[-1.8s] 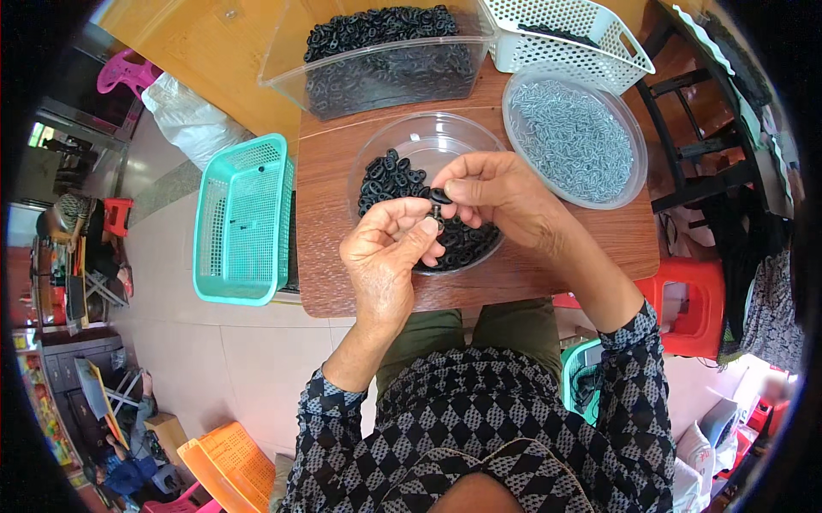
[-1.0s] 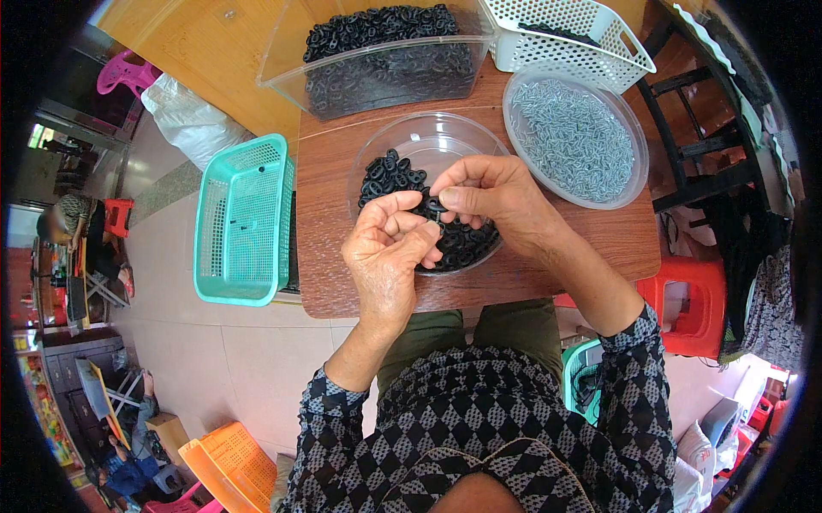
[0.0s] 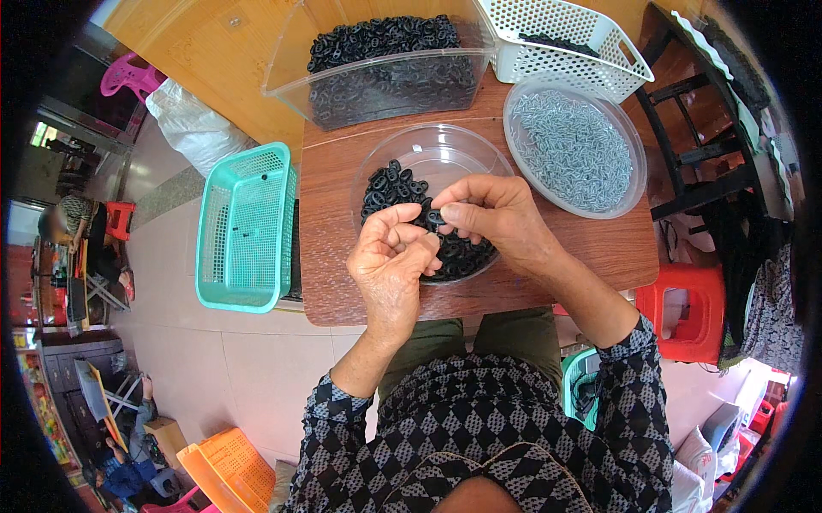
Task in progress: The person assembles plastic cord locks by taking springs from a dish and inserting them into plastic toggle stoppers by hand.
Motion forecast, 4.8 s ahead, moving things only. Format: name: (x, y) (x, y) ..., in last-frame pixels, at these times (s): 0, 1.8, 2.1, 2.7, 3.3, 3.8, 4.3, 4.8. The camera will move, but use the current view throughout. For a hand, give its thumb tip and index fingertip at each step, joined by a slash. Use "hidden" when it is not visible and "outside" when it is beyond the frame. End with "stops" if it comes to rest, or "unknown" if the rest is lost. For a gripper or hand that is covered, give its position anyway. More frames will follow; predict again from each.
right hand: (446, 212)/(439, 210) (449, 226)/(441, 219) (448, 227)/(441, 220) (450, 227)/(441, 218) (449, 229)/(442, 219) (445, 251)/(442, 220) stops

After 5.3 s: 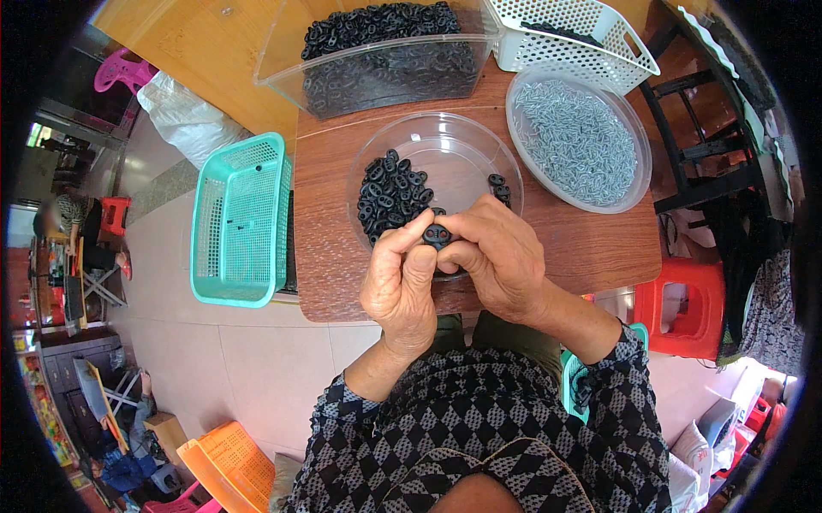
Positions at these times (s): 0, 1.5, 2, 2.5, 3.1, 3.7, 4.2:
left hand: (430, 254)/(425, 217) (482, 222)/(495, 200) (484, 236)/(505, 220) (460, 215)/(469, 208) (469, 203)/(480, 195) (489, 213)/(495, 209) (480, 225)/(477, 217)
right hand: (438, 260)/(444, 225) (594, 28)/(594, 27) (585, 20)/(583, 20) (602, 81)/(600, 70) (609, 138)/(606, 126) (575, 140)/(573, 132) (540, 131)/(535, 128)

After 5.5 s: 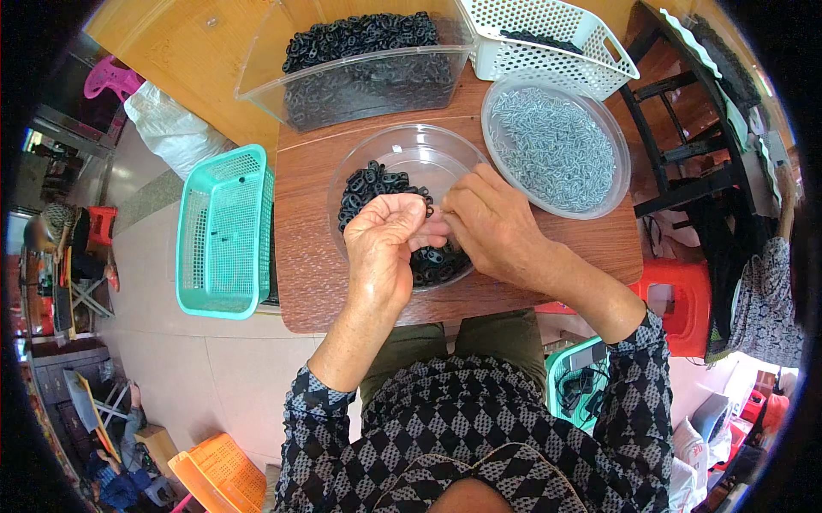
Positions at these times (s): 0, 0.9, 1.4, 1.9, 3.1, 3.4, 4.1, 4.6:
black cord lock plunger: (428, 210) (424, 213) (427, 226) (427, 230) (433, 227) (422, 208) (405, 214) (407, 221)
small metal spring: hidden hidden (438, 225) (438, 227) (436, 225) (424, 204) (411, 207) (413, 214)
left hand: (414, 201)/(418, 204) (417, 214)/(414, 207) (424, 231)/(422, 217) (425, 234)/(422, 219) (429, 233)/(431, 224) (421, 213)/(424, 209) (403, 217)/(402, 203) (404, 221)/(404, 207)
right hand: (453, 222)/(459, 215) (444, 230)/(447, 227) (448, 230)/(449, 227) (446, 231)/(445, 230) (445, 227)/(448, 232) (433, 206)/(444, 212) (451, 243)/(452, 236) (445, 212)/(436, 203)

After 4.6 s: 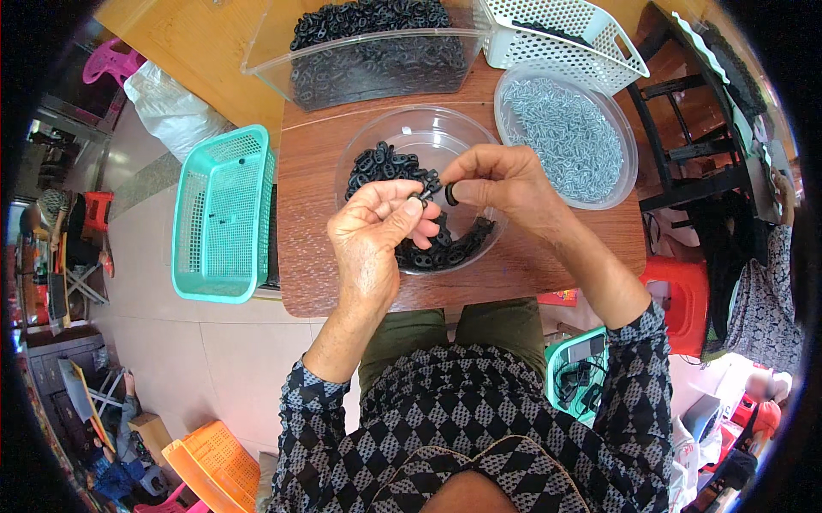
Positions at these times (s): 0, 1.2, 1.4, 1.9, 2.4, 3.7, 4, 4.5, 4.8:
black cord lock plunger: (419, 201) (425, 209) (428, 210) (427, 209) hidden (432, 205) (439, 208) stops
black cord lock shell: (451, 194) (443, 190) (439, 192) (435, 193) (428, 198) (435, 193) (441, 197) stops
left hand: (416, 200)/(415, 187) (421, 209)/(422, 198) (423, 209)/(424, 196) (421, 211)/(422, 200) (423, 208)/(415, 187) (414, 205)/(412, 187) (425, 205)/(426, 185) (430, 210)/(426, 183) (429, 213)/(426, 187)
right hand: (457, 194)/(449, 184) (452, 193)/(440, 187) (448, 192)/(437, 185) (445, 192)/(439, 184) (442, 196)/(432, 193) (442, 218)/(445, 184) (447, 223)/(448, 190) (447, 222)/(447, 188) (442, 228)/(453, 187)

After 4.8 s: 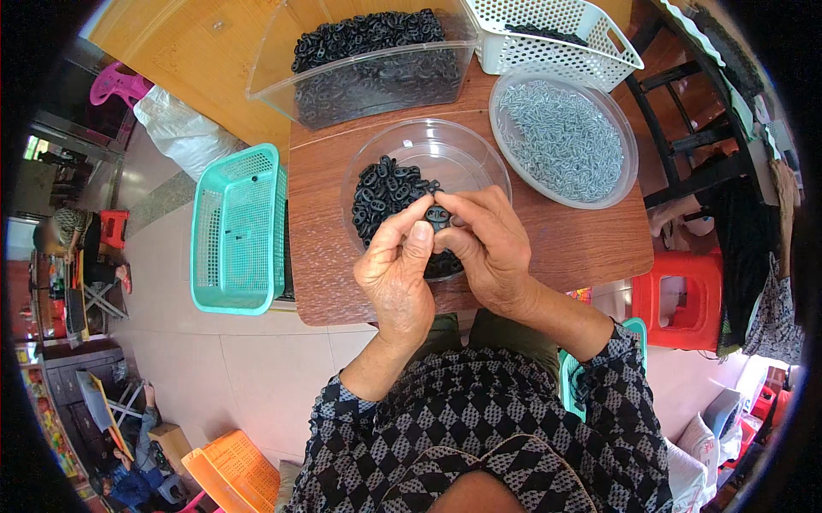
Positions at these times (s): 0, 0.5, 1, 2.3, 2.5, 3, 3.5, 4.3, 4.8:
black cord lock shell: (437, 215) (437, 224) (436, 235) hidden hidden hidden hidden hidden hidden
left hand: (425, 227)/(422, 202) (426, 236)/(422, 213) (428, 244)/(424, 224) (417, 185)/(421, 171) (436, 188)/(440, 183) (423, 194)/(431, 187) (427, 216)/(431, 208) (439, 240)/(436, 235) (437, 241)/(434, 236)
right hand: (439, 239)/(446, 201) (437, 245)/(444, 211) (436, 250)/(444, 223) (548, 67)/(545, 58) (564, 28)/(563, 26) (546, 114)/(543, 107) (509, 128)/(515, 129) (505, 120)/(510, 118) (514, 118)/(511, 119)

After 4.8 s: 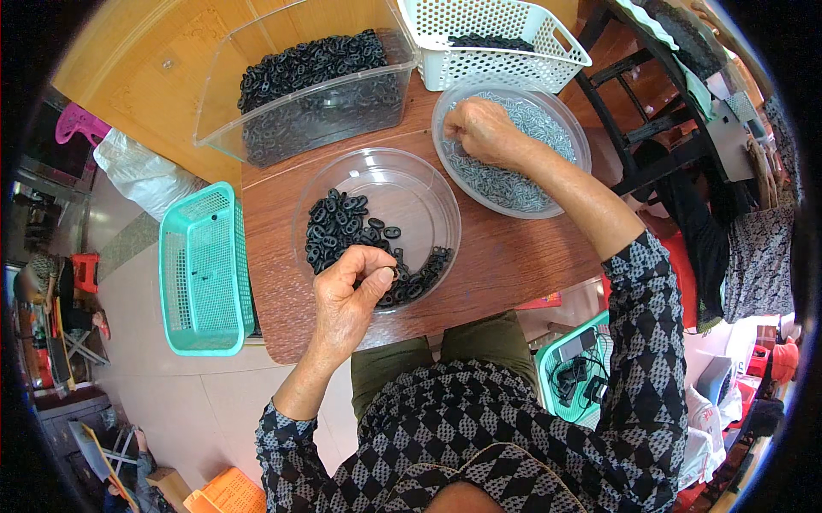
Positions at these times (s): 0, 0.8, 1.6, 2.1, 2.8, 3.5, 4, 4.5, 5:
black cord lock plunger: (393, 271) (386, 270) hidden hidden hidden hidden (370, 229) (373, 246) (368, 245)
left hand: (390, 274)/(387, 269) (382, 267)/(381, 264) (379, 249)/(382, 236) (379, 242)/(380, 229) (374, 236)/(375, 240) (367, 232)/(371, 238) (363, 227)/(362, 234) (366, 245)/(371, 241) (365, 247)/(367, 237)
right hand: (459, 135)/(457, 136) (460, 145)/(463, 145) (402, 242)/(399, 236) (396, 234)/(386, 218) (391, 231)/(373, 210) (396, 224)/(376, 209) (381, 227)/(375, 224) (391, 240)/(392, 236) (384, 251)/(386, 246)

